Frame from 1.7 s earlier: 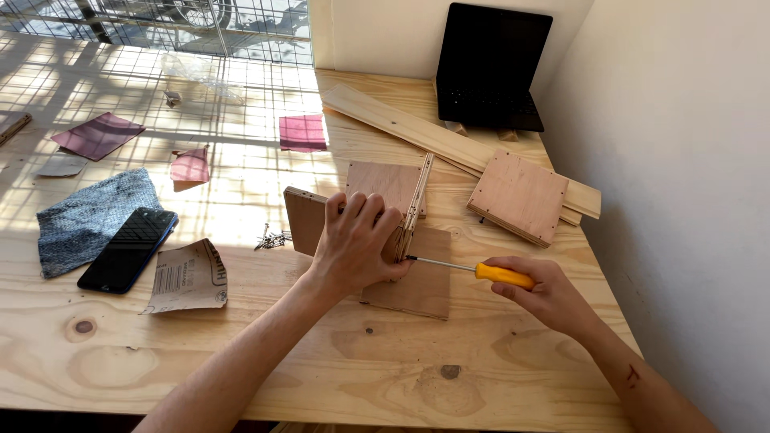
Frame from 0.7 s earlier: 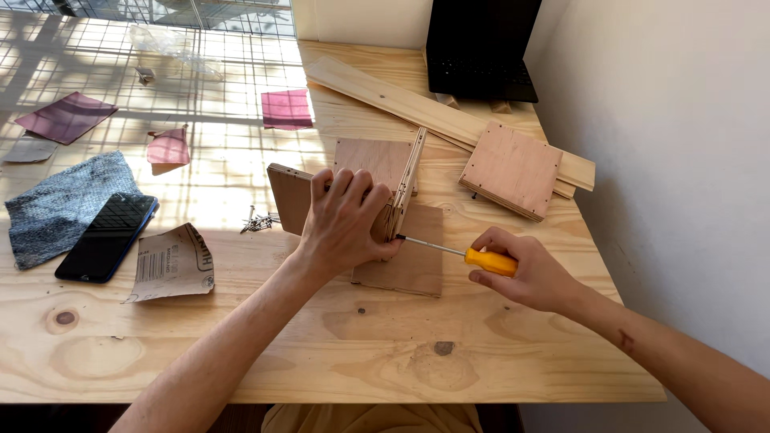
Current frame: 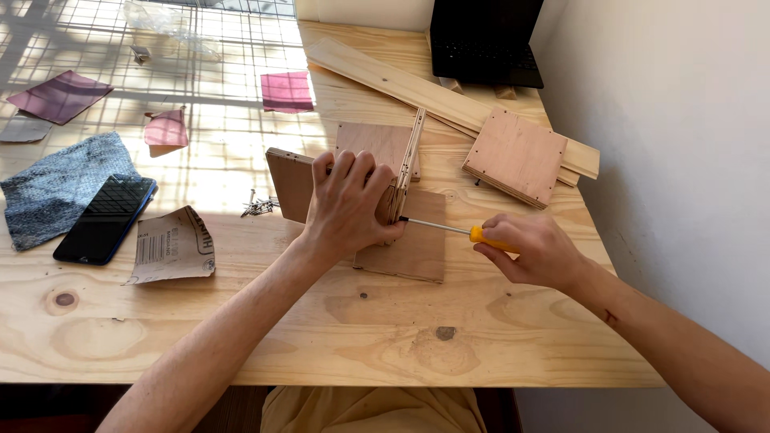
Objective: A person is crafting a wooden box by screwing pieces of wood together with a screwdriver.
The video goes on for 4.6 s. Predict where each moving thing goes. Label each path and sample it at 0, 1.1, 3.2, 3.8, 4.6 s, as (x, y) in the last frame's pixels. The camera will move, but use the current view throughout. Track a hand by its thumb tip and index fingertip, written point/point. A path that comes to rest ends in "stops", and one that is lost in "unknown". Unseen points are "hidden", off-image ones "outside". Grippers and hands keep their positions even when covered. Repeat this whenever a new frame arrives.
yellow-handled screwdriver: (476, 235) (475, 239) (465, 253) (481, 258) (489, 247)
left hand: (401, 216)/(384, 181) (400, 222)/(387, 184) (404, 229)/(386, 184) (398, 227)/(379, 178) (411, 221)/(381, 165)
right hand: (482, 243)/(488, 235) (477, 246)/(485, 234) (429, 318)/(439, 301) (491, 280)/(495, 261) (493, 252)/(488, 241)

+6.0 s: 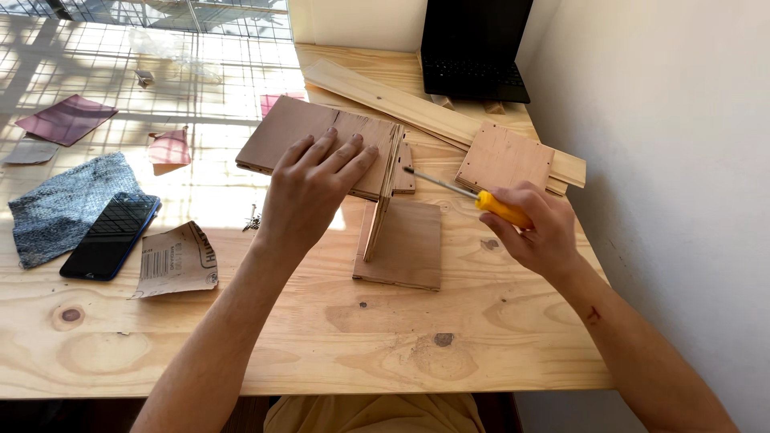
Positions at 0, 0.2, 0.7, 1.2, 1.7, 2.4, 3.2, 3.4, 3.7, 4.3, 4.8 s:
yellow-handled screwdriver: (485, 200) (483, 217) (494, 216) (485, 221) (490, 223) (481, 224) (499, 245) stops
L-shaped joined plywood panels: (343, 156) (339, 158) (353, 163) (353, 164) (353, 164) (357, 164) (414, 196) (456, 227) (465, 203) (470, 190) (442, 189)
square plywood panel: (401, 244) (401, 244) (401, 244) (401, 244) (401, 244) (401, 244) (401, 244) (401, 244) (401, 244) (398, 244) (361, 211)
left hand: (349, 166)/(373, 149) (341, 168)/(369, 147) (351, 181)/(383, 156) (349, 183)/(382, 155) (361, 174)/(384, 156) (363, 179)/(386, 156) (390, 186)/(392, 170) (430, 198)/(446, 183) (429, 198)/(425, 206) (453, 258)/(402, 198) (398, 214)/(354, 153)
right hand: (483, 213)/(491, 191) (487, 224)/(489, 208) (494, 220)/(495, 208) (492, 220)/(489, 212) (490, 227)/(500, 220) (496, 223)/(497, 218) (480, 250)/(482, 182) (453, 216)/(463, 165) (481, 191)/(484, 186) (483, 177)/(476, 171) (454, 174)/(453, 164)

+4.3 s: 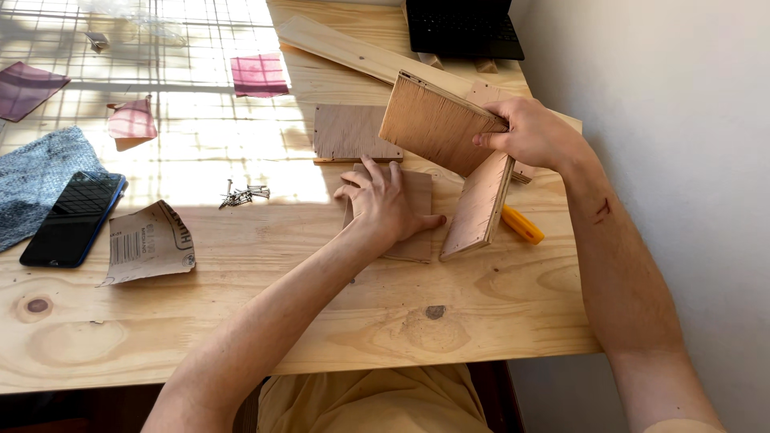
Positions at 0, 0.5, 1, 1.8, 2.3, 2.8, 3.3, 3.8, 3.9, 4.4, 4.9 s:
L-shaped joined plywood panels: (463, 156) (433, 157) (413, 141) (421, 173) (419, 176) (416, 175) (416, 174) (434, 207) (433, 207) (467, 188) (443, 202)
square plywood panel: (389, 216) (345, 184) (364, 192) (345, 186) (361, 205) (350, 211) (346, 215) (357, 253) (351, 248) (364, 236) (360, 243)
left hand: (447, 228)/(391, 167) (386, 186)/(336, 119) (406, 200)/(344, 124) (333, 129)/(307, 136) (345, 152)/(322, 149) (403, 241)/(385, 218) (404, 287)/(376, 217) (365, 186)/(372, 180) (356, 174)/(367, 175) (343, 161)/(362, 176) (337, 163)/(360, 181)
right hand: (476, 142)/(469, 135) (446, 139)/(444, 128) (421, 154)/(434, 147) (451, 144)/(432, 112) (450, 152)/(427, 125) (432, 160)/(423, 139) (420, 240)/(425, 214) (460, 175)/(441, 172) (465, 167)/(446, 171) (502, 90)/(495, 137) (357, 120)/(411, 154)

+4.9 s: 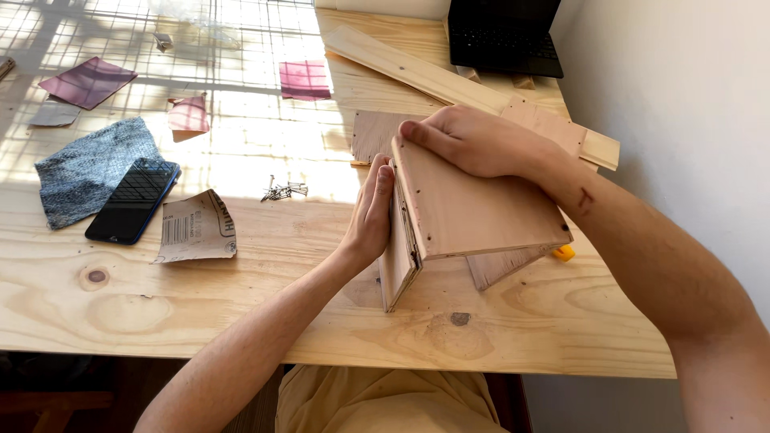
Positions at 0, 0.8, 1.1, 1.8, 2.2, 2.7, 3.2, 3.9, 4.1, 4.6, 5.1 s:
L-shaped joined plywood panels: (484, 207) (441, 205) (435, 172) (439, 168) (445, 169) (475, 152) (478, 151) (457, 157) (459, 156) (478, 152) (461, 147)
square plywood panel: (398, 241) (388, 251) (400, 239) (406, 233) (407, 231) (400, 229) (385, 223) (437, 228) (438, 232) (446, 222) (451, 209)
left hand: (382, 164)/(400, 182) (371, 165)/(375, 181) (372, 160)/(375, 175) (373, 164)/(372, 173) (378, 171)/(377, 179) (376, 183)/(377, 189) (351, 162)/(361, 179) (390, 179)/(387, 183) (392, 182)/(389, 187) (388, 151)/(388, 169) (394, 158)/(390, 172)
right hand: (407, 123)/(456, 159) (434, 267)/(401, 172) (458, 192)/(420, 177) (456, 189)/(425, 168) (460, 187)/(434, 155) (496, 143)/(473, 116) (497, 141)/(481, 114) (478, 179)/(456, 157) (480, 183)/(457, 159) (489, 175)/(477, 153) (487, 176)/(480, 169)

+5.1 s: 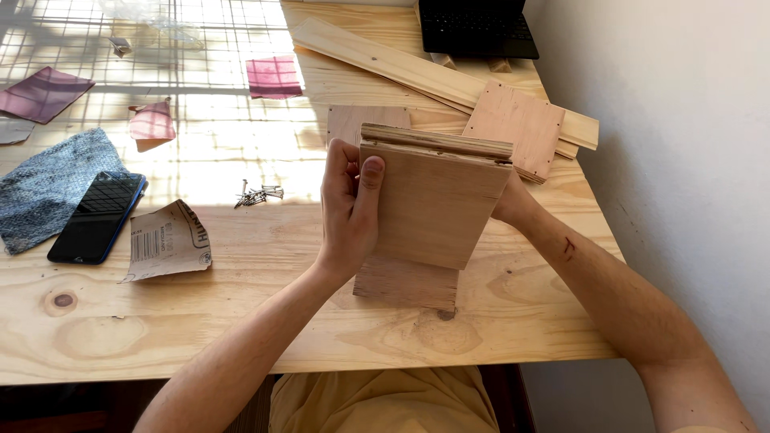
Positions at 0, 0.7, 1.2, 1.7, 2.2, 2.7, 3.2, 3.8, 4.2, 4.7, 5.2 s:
L-shaped joined plywood panels: (436, 140) (436, 151) (437, 149) (435, 148) (446, 153) (446, 147) (443, 151) (438, 145) stops
square plywood panel: (430, 204) (429, 210) (431, 212) (429, 212) (433, 221) (431, 229) (429, 229) (423, 220) stops
black screw: hidden hidden hidden hidden hidden hidden hidden hidden hidden (280, 197) (329, 131)
left hand: (365, 156)/(363, 170) (365, 170)/(365, 179) (369, 168)/(369, 176) (366, 170)/(368, 177) (366, 164)/(366, 177) (368, 160)/(364, 178) (375, 170)/(372, 178) (382, 171)/(390, 160) (314, 135)/(325, 131) (272, 199)/(277, 196) (334, 140)/(334, 108)
right hand: (464, 167)/(456, 161) (474, 223)/(465, 210) (467, 237)/(455, 218) (449, 180)/(434, 152) (456, 177)/(437, 141) (464, 171)/(442, 135) (461, 172)/(441, 140) (457, 164)/(435, 147) (449, 177)/(434, 144) (449, 187)/(437, 141) (445, 190)/(436, 141)

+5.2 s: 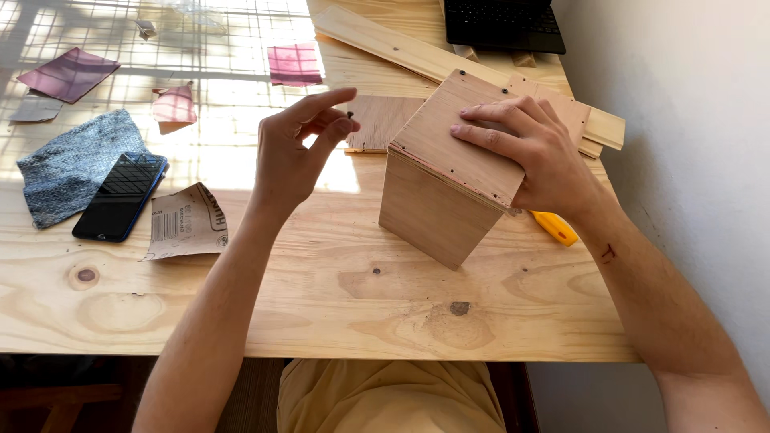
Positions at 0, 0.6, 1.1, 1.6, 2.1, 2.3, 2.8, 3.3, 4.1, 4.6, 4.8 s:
black screw: (350, 118) (402, 138) (403, 141) stops
black screw: hidden hidden hidden hidden (307, 179) (333, 130) (450, 160) (457, 175) (454, 160) stops
left hand: (354, 127)/(356, 94) (403, 133)/(405, 114) (405, 137)/(413, 126) (381, 135)/(388, 97) (302, 180)/(304, 178) (321, 143)/(322, 127) (449, 161)/(465, 142) (456, 171)/(472, 160) (380, 160)/(397, 140) (274, 215)/(280, 219) (283, 207)/(283, 211)

